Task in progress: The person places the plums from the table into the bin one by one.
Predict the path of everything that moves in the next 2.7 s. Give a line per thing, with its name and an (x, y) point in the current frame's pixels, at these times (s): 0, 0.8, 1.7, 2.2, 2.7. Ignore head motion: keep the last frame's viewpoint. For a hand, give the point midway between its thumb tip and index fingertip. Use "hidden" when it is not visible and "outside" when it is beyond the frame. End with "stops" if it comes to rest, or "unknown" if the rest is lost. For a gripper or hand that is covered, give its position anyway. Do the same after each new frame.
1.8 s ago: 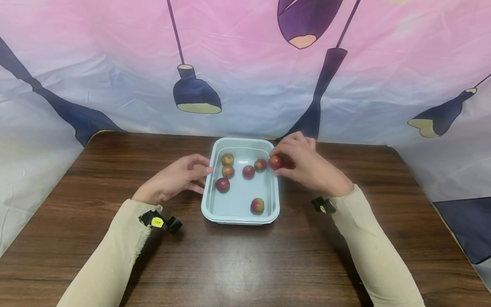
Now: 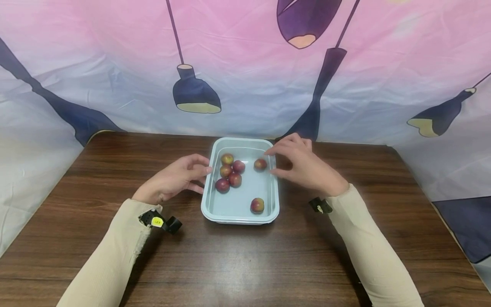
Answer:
right hand: (262, 166) (269, 160) (280, 157) (285, 159) (287, 162)

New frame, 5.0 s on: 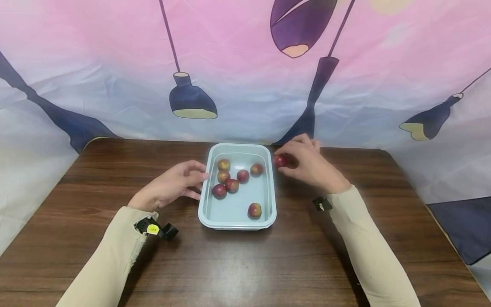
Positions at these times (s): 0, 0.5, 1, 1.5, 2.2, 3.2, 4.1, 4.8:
red plum: (280, 161) (278, 161) (274, 163) (270, 165) (257, 188) stops
right hand: (272, 164) (270, 164) (265, 167) (262, 169) (260, 169) (271, 161) (285, 158) (292, 161)

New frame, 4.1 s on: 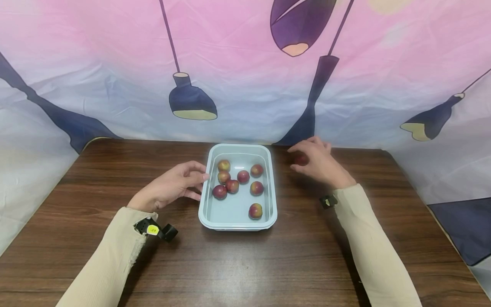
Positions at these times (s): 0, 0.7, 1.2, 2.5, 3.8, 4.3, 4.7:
red plum: (302, 159) (300, 160) (300, 161) (295, 161) (283, 160) (275, 164) (265, 167)
right hand: (285, 159) (292, 161) (294, 162) (286, 162) (274, 164) (266, 166) (257, 170)

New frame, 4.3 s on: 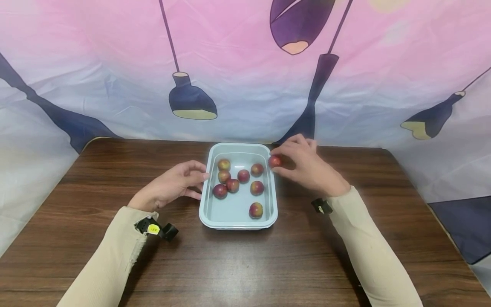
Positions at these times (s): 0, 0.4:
red plum: (275, 162) (265, 165)

